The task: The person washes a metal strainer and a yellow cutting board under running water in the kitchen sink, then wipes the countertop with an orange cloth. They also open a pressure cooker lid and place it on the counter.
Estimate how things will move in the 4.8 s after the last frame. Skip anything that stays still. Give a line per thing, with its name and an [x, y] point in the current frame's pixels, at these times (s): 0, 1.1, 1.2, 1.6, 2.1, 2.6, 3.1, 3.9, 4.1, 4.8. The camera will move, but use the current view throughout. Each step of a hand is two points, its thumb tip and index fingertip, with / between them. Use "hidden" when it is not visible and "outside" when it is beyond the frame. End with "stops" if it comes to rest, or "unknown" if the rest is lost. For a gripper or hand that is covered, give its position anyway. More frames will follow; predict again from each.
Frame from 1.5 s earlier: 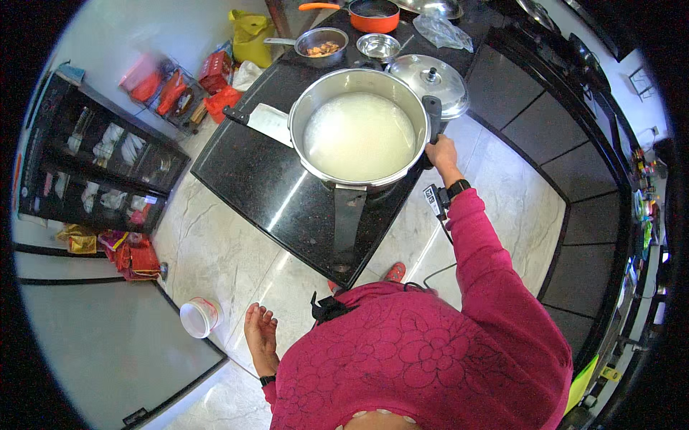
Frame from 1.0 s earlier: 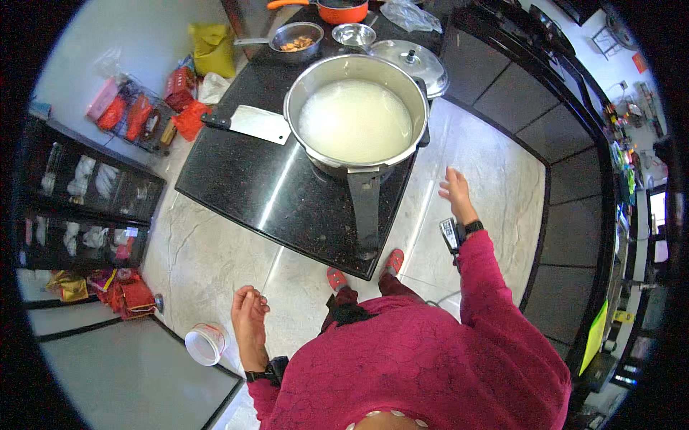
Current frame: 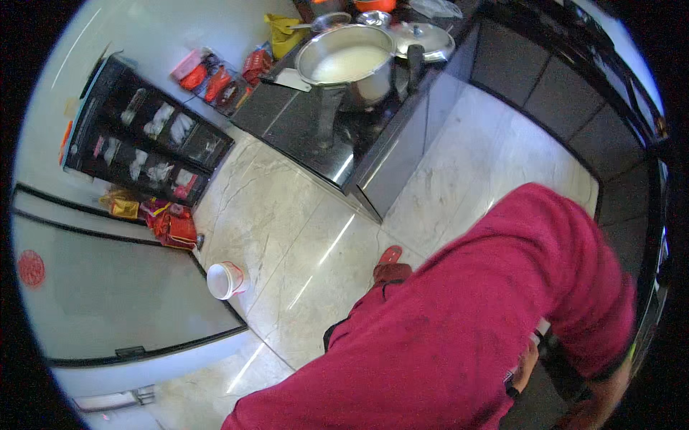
left hand: [562, 426]/[570, 420] [610, 226]/[609, 227] [610, 225]/[609, 226] [613, 183]/[611, 182] [636, 204]/[633, 202] [654, 190]/[653, 189] [661, 197]/[659, 195] [663, 211]/[662, 210] [662, 208]/[661, 207] [663, 220]/[662, 221]
right hand: [521, 325]/[524, 323] [655, 229]/[651, 227] [652, 235]/[648, 233] [636, 325]/[635, 324] [645, 306]/[644, 306] [660, 282]/[659, 282] unknown

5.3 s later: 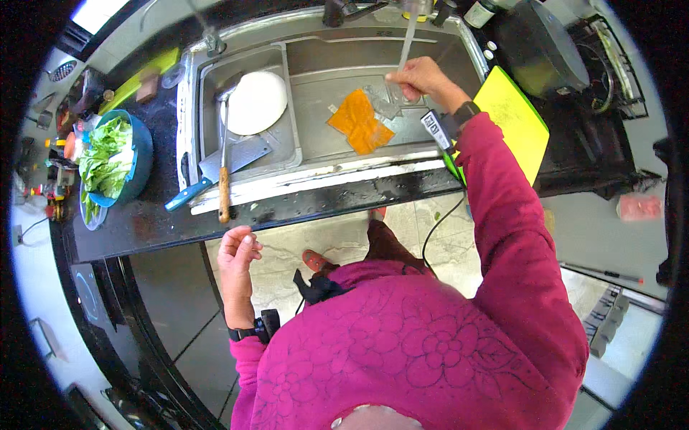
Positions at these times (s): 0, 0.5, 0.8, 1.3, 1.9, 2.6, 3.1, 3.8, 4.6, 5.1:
orange cloth: [360, 121] [360, 121] [356, 123] [373, 136] [379, 127] [376, 103] [386, 103] [396, 110] [396, 107] [383, 83]
left hand: [249, 236]/[249, 230] [314, 215]/[310, 211] [310, 225]/[306, 221] [307, 241]/[303, 238] [342, 150]/[334, 150] [371, 95]/[382, 93] [367, 85]/[358, 82] [404, 99]/[387, 92] [371, 68]/[376, 95] [395, 75]/[385, 93]
right hand: [390, 76]/[397, 84] [393, 100]/[379, 99] [381, 135]/[374, 137] [382, 129]/[368, 126] [390, 130]/[383, 124] [375, 93]/[384, 96] [400, 96]/[406, 89] [408, 57]/[405, 66] [402, 89]/[367, 101] [372, 116]/[374, 113]

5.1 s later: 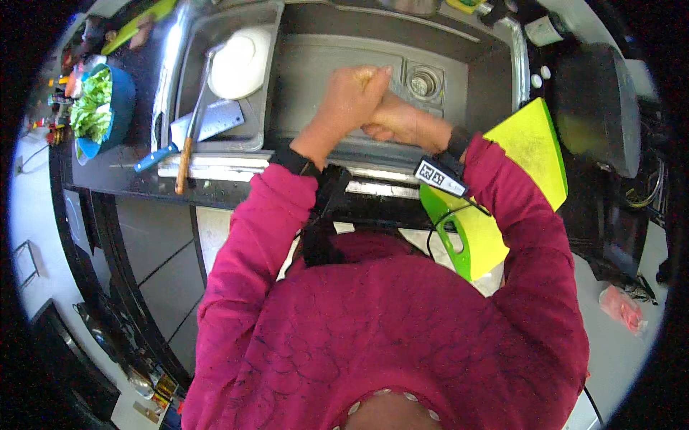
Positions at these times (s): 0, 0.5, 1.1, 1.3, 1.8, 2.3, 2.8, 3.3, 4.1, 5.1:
orange cloth: [368, 82] [334, 87] [398, 174] [378, 201] [216, 173] [158, 172] [144, 169] [143, 154] [176, 50] [145, 60]
left hand: [389, 73]/[373, 91] [347, 73]/[342, 93] [219, 167]/[243, 144] [167, 231]/[173, 220] [183, 279]/[185, 276] [179, 292]/[181, 289] [197, 317]/[199, 315] [145, 265]/[146, 262] [119, 238]/[122, 235] [126, 125]/[124, 77]
right hand: [348, 117]/[354, 113] [326, 133]/[333, 122] [401, 195]/[416, 153] [360, 224]/[374, 185] [231, 193]/[216, 167] [177, 166]/[161, 155] [172, 184]/[158, 171] [163, 178]/[157, 160] [189, 72]/[192, 63] [148, 128]/[143, 112]

